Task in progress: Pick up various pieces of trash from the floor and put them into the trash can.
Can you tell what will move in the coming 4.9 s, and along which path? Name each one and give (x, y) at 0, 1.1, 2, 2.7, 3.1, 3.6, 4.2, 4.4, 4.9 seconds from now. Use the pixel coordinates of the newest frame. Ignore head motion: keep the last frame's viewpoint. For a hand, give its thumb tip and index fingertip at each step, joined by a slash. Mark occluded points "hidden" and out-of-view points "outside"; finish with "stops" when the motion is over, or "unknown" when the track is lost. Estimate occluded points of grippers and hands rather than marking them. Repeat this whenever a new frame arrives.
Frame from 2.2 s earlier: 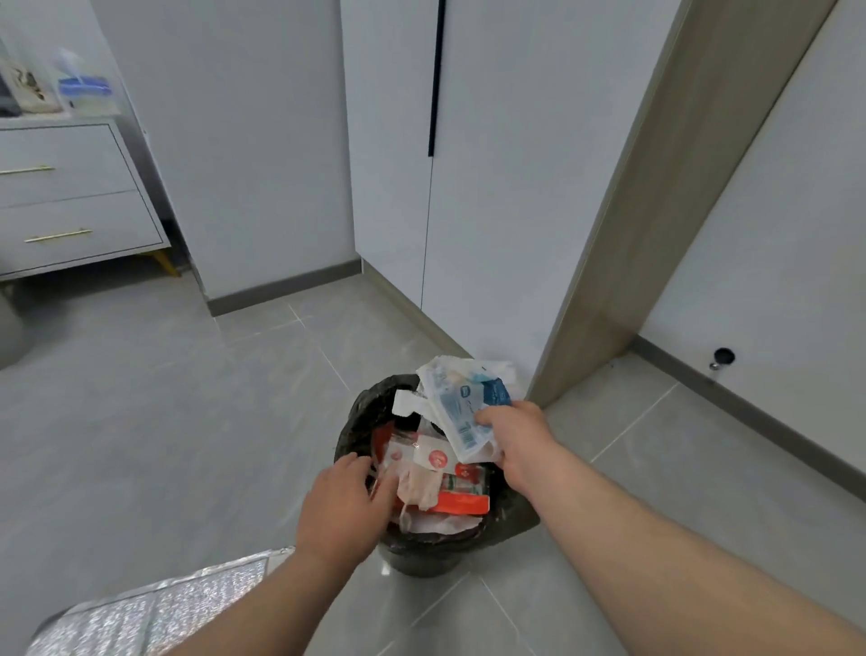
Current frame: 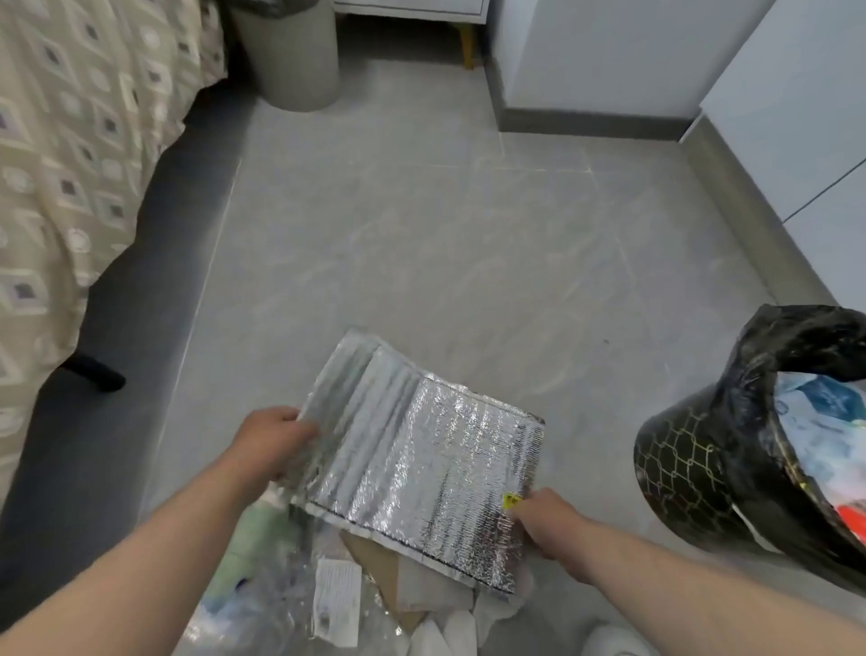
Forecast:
silver foil insulated bag: (417, 460) (314, 415) (276, 408) (275, 402) (330, 305) (837, 307) outside outside (825, 449)
white tissue with translucent sleeve: (433, 588) (433, 588) (405, 546) (414, 528) (650, 382) outside outside outside outside
left hand: (318, 431)/(318, 440) (280, 418)/(277, 412) (240, 415)/(235, 409) (241, 407)/(239, 403) (286, 311)/(285, 297) (818, 306)/(821, 290) outside/(825, 400) outside outside/(795, 476)
right hand: (514, 517)/(513, 518) (499, 624)/(489, 557) (412, 529)/(424, 480) (442, 500)/(436, 489) (621, 353)/(621, 320) outside outside outside outside

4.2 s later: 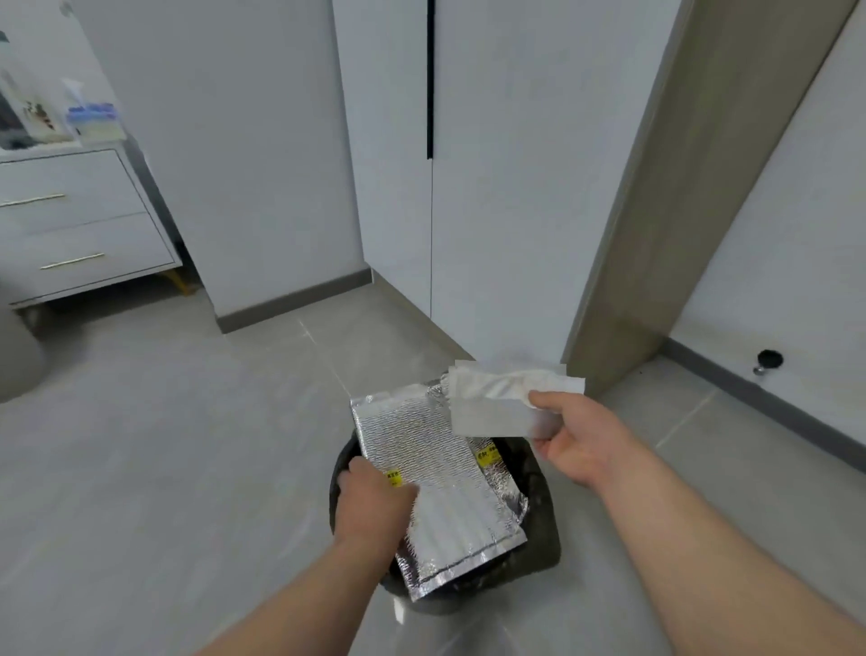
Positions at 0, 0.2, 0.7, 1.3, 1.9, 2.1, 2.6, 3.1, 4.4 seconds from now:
silver foil insulated bag: (436, 484) (428, 473) (442, 489) (415, 463) stops
white tissue with translucent sleeve: (507, 400) (506, 404) (510, 409) (447, 497) (427, 502) (416, 495) (344, 549) (234, 617) (250, 571)
left hand: (413, 485)/(377, 474) (418, 471)/(375, 415) (451, 534)/(434, 522) (394, 538)/(344, 452) (393, 563)/(341, 451) (393, 553)/(335, 455) outside outside outside
right hand: (519, 400)/(525, 392) (517, 403)/(519, 396) (520, 408)/(524, 398) (461, 470)/(472, 457) (397, 544)/(425, 495) (381, 519)/(419, 484) (262, 612)/(275, 580) (143, 645)/(174, 638) outside

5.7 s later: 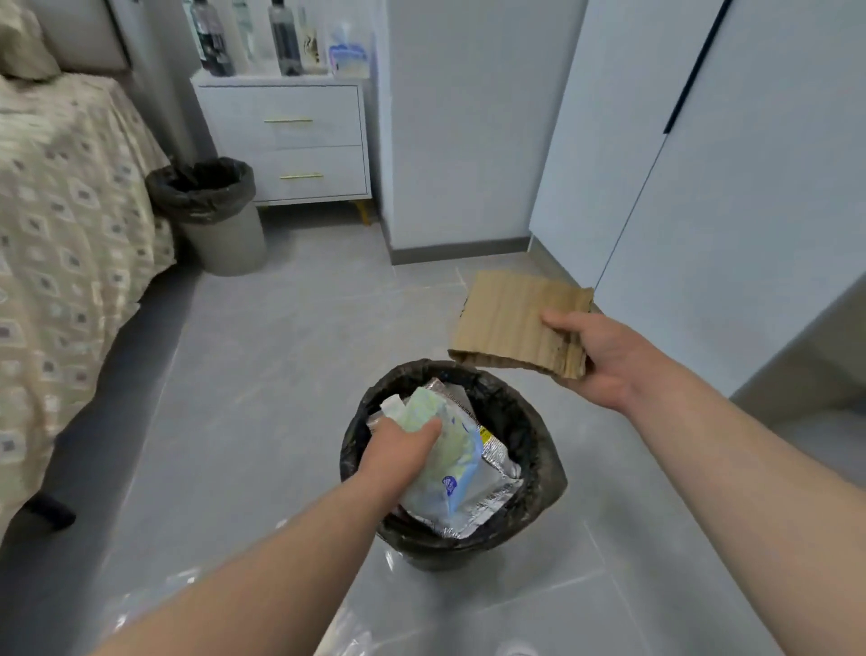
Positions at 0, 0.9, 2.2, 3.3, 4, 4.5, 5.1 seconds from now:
brown cardboard piece: (521, 325) (429, 444) (429, 433) stops
green and blue tissue pack wrapper: (440, 453) (482, 454) hidden hidden hidden hidden hidden
clear plastic bag with white label: hidden hidden outside (135, 633) (363, 387) (469, 421) hidden
translucent bag with orange strip: outside outside outside (265, 626) (495, 381) (559, 363) (445, 467)
left hand: (441, 414)/(427, 426) (410, 514)/(365, 416) outside (123, 626)/(128, 625) (309, 406)/(316, 408) (421, 395)/(406, 423) (361, 494)/(350, 428)
right hand: (535, 318)/(526, 314) (413, 505)/(417, 460) outside/(339, 599) (272, 594)/(270, 590) (505, 338)/(512, 330) (594, 325)/(592, 312) (443, 456)/(444, 418)

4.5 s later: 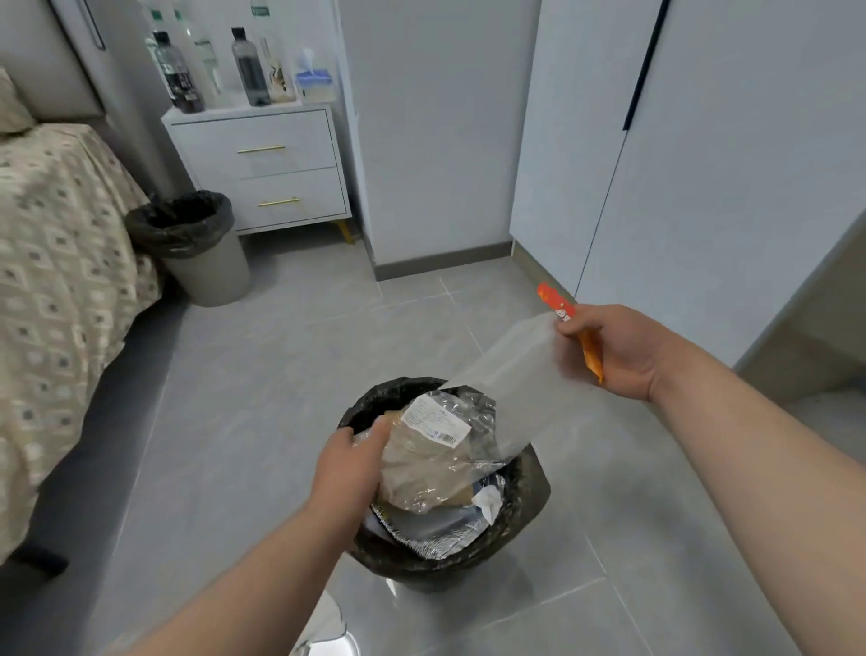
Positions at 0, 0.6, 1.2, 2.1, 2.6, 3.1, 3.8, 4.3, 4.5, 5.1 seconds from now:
translucent bag with orange strip: (528, 372) (420, 485) (422, 488) (453, 465) stops
small clear bag with white disc: outside outside outside outside outside outside (145, 650) (190, 549) (330, 481) (386, 473)
crumpled white tissue with clear bag: (283, 595) (283, 595) (283, 595) (283, 595) (285, 601) (283, 644) (270, 618) (342, 487) (437, 364) (461, 391)
left hand: (390, 415)/(380, 444) (340, 520)/(327, 453) (343, 519)/(325, 458) outside outside/(163, 628) outside/(168, 646) (103, 653)/outside (160, 551)/(164, 550) (303, 477)/(308, 472) (381, 502)/(342, 456)
right hand: (557, 332)/(552, 319) (416, 476)/(420, 436) (416, 532)/(416, 476) (224, 617)/(225, 593) outside/(280, 585) outside/(261, 630) (259, 598)/(250, 580) (343, 470)/(325, 458) (452, 357)/(440, 337) (485, 388)/(480, 370)

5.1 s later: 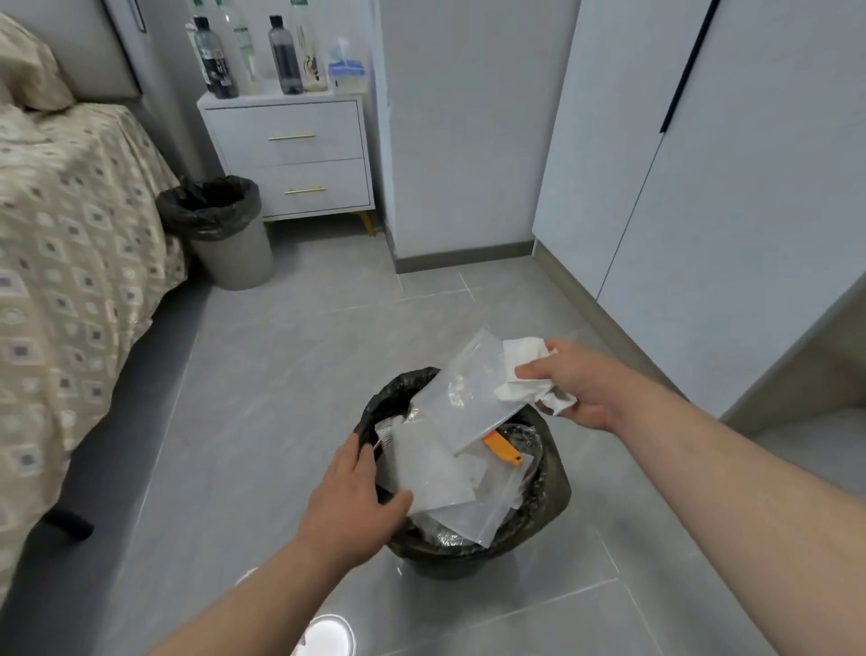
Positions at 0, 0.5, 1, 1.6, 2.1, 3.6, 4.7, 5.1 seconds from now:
crumpled white tissue with clear bag: (490, 383) (445, 473) (450, 478) (483, 463) stops
clear zip bag with white disc: outside outside outside outside outside outside (367, 459) (439, 454)
white tissue with orange wrapper strip: outside outside outside outside outside outside (462, 347) (497, 390)
left hand: (410, 485)/(370, 438) (412, 526)/(354, 441) (414, 526)/(360, 443) outside/(135, 643) outside outside (388, 432)/(373, 428) (462, 445)/(408, 413)
right hand: (518, 379)/(513, 362) (406, 482)/(420, 429) (419, 500)/(432, 441) (266, 615)/(265, 598) outside outside (444, 374)/(446, 359) (495, 415)/(491, 401)

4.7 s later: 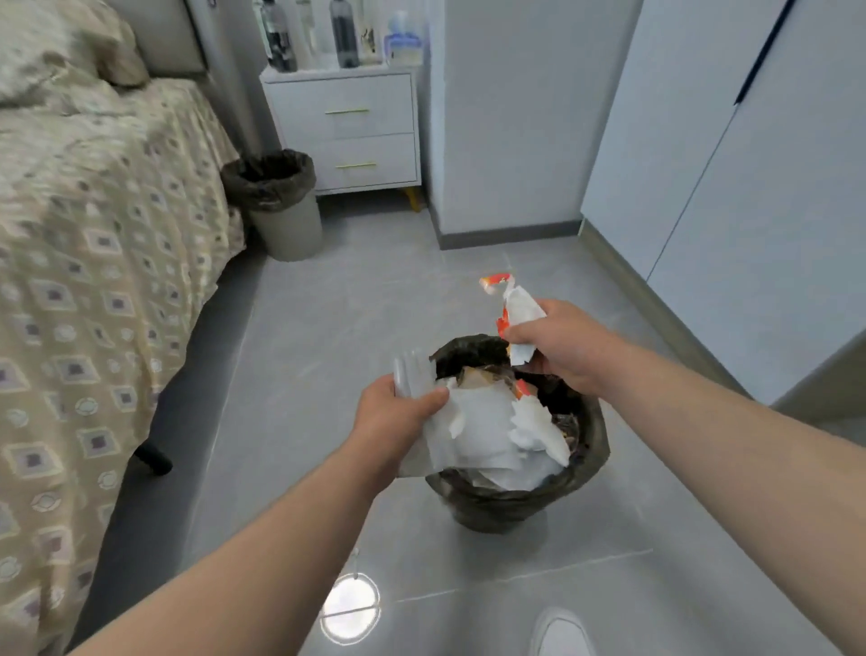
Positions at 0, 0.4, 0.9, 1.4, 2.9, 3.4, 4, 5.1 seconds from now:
clear zip bag with white disc: (424, 413) (484, 418) (468, 421) stops
white tissue with orange wrapper strip: (516, 314) (550, 357) (513, 379) (520, 414) stops
small purple packet: (281, 576) (281, 576) (281, 576) (281, 576) (286, 565) (286, 566) (278, 563) (479, 423)
round printed foil seal: (304, 531) (304, 531) (304, 531) (304, 531) (304, 531) (299, 533) (305, 538) (527, 365)
left hand: (446, 388)/(430, 385) (509, 408)/(456, 378) (473, 477)/(424, 402) (472, 476)/(418, 396) (288, 573)/(273, 559) (285, 574)/(274, 558) (272, 568)/(267, 569) (472, 412)/(471, 408)
right hand: (500, 336)/(503, 322) (544, 380)/(541, 367) (502, 394)/(511, 367) (468, 445)/(468, 408) (351, 563)/(352, 556) (309, 537)/(308, 530) (315, 531)/(312, 530) (531, 368)/(533, 369)

